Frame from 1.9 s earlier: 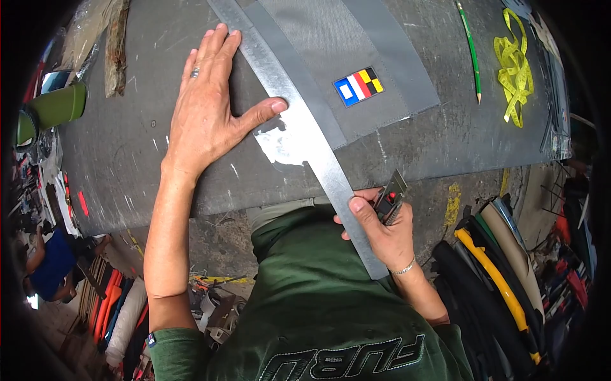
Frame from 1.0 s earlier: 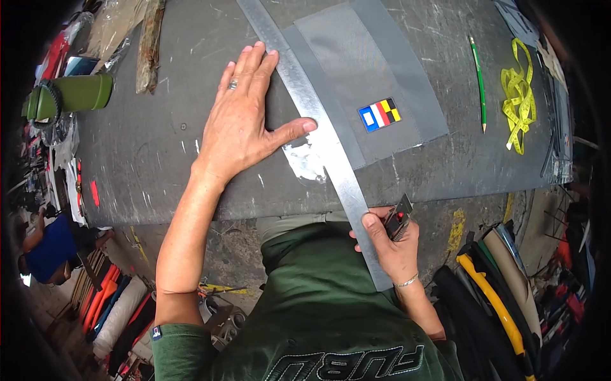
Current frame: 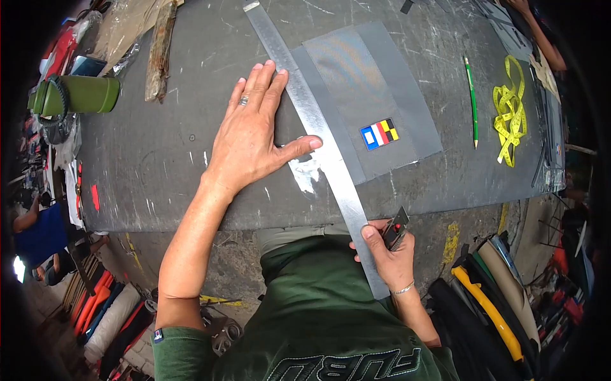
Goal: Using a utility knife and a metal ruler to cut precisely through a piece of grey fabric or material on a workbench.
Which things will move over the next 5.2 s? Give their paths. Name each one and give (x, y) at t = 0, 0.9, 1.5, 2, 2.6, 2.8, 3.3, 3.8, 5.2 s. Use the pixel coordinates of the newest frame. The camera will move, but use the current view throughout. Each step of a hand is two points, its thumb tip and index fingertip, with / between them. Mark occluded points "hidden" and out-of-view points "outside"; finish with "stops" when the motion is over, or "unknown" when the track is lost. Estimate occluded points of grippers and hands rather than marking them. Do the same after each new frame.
long metal ruler: (326, 150) (332, 154) (329, 155) (328, 154) (328, 155) (330, 158) (333, 159) (331, 157) (337, 159)
black and red utility knife: (394, 231) (390, 204) (387, 200) (386, 202) (385, 205) (386, 209) (393, 210) (438, 225) (387, 155)
left hand: (322, 149)/(283, 74) (318, 131)/(282, 56) (315, 134)/(279, 61) (315, 134)/(278, 61) (316, 135)/(285, 71) (320, 141)/(285, 73) (327, 150)/(287, 71) (324, 150)/(284, 72) (333, 155)/(292, 70)
right hand: (368, 226)/(365, 227) (367, 211)/(359, 205) (367, 205)/(355, 204) (365, 207)/(354, 205) (363, 211)/(355, 209) (363, 213)/(356, 212) (370, 211)/(362, 211) (447, 209)/(434, 209) (392, 184)/(399, 140)

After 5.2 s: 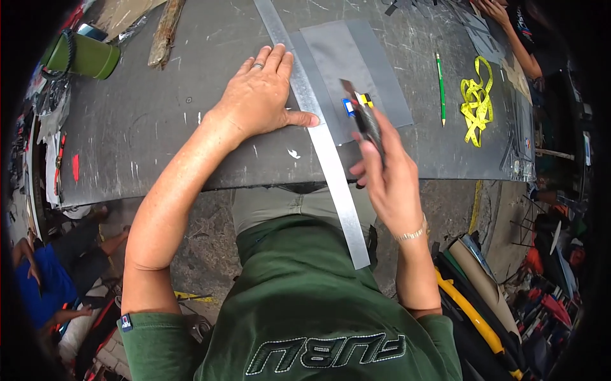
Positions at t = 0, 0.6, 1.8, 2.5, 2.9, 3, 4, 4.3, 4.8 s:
black and red utility knife: (365, 121) (313, 71) (312, 70) (330, 112) (342, 140) (343, 147) (431, 129) (388, 62) (318, 58)
right hand: (369, 146)/(375, 109) (328, 90)/(323, 59) (327, 86)/(317, 58) (346, 138)/(337, 95) (361, 169)/(348, 126) (361, 175)/(350, 131) (420, 135)/(422, 108) (414, 3)/(383, 1) (328, 22)/(306, 48)

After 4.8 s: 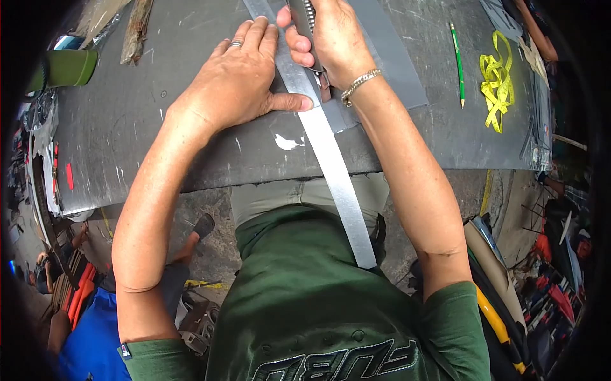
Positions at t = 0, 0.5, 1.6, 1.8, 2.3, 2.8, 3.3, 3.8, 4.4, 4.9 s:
long metal ruler: (309, 111) (310, 110) (311, 111) (310, 111) (315, 113) (310, 104) (308, 99) (306, 94) (389, 90) (400, 100)
black and red utility knife: (305, 29) (305, 31) (303, 36) (301, 36) (314, 76) outside (492, 156) (362, 193) (422, 219) (424, 207)
grey fabric panel with flag patch: (372, 52) (372, 52) (372, 52) (372, 52) (372, 52) (372, 52) (372, 52) (372, 52) (362, 64) (379, 69)
right hand: outside/(290, 18) outside/(286, 22) (296, 17)/outside (294, 25)/outside (295, 27)/outside outside (474, 180)/(480, 160) (350, 202)/(370, 197) (406, 207)/(416, 188) (401, 195)/(411, 176)

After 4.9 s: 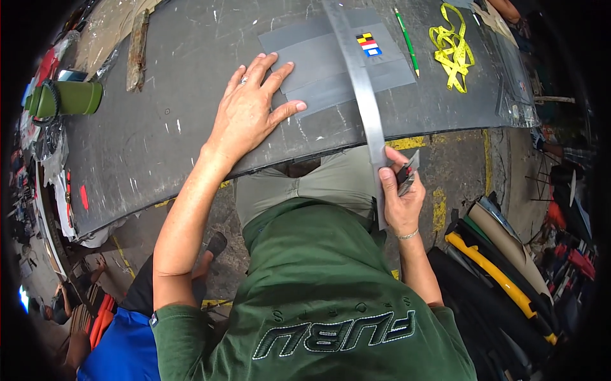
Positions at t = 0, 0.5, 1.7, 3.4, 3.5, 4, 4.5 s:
long metal ruler: (363, 86) (303, 102) (303, 102) (305, 107) (304, 107) (307, 110) (303, 101)
black and red utility knife: (407, 175) (358, 185) (362, 158) stops
left hand: (303, 105)/(292, 64) (289, 78)/(264, 37) unknown
right hand: (382, 168)/(388, 150) (342, 181)/(346, 162) (336, 161)/(338, 163) stops

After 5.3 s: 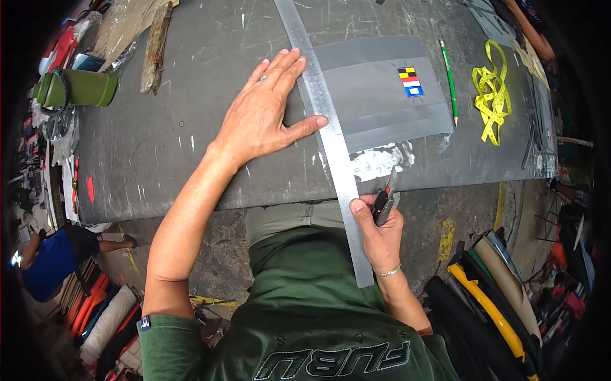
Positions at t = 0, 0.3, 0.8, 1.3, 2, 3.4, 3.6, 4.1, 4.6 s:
long metal ruler: (330, 133) (331, 133) (331, 134) (331, 135) (332, 138) (330, 148) (328, 149) (329, 148) (335, 142)
left hand: (327, 124)/(303, 62) (327, 124)/(302, 61) (326, 130)/(309, 71) (329, 131)/(307, 72) (326, 127)/(308, 70) (325, 137)/(302, 67) (320, 134)/(302, 66) (320, 134)/(303, 66) (332, 130)/(311, 62)

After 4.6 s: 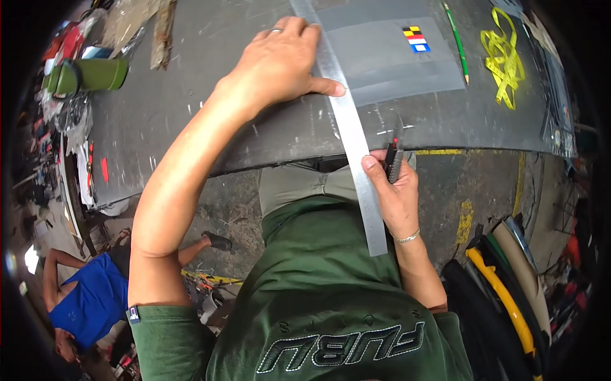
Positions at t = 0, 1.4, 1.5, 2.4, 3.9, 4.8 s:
long metal ruler: (343, 103) (339, 104) (339, 105) (330, 97) (344, 105) (350, 108)
black and red utility knife: (393, 157) (395, 160) (395, 160) (379, 143) (371, 126) (450, 141)
right hand: (365, 160)/(368, 159) (365, 162)/(367, 164) (365, 162)/(366, 164) (386, 175)/(392, 122) (397, 162)/(377, 109) (470, 152)/(453, 111)

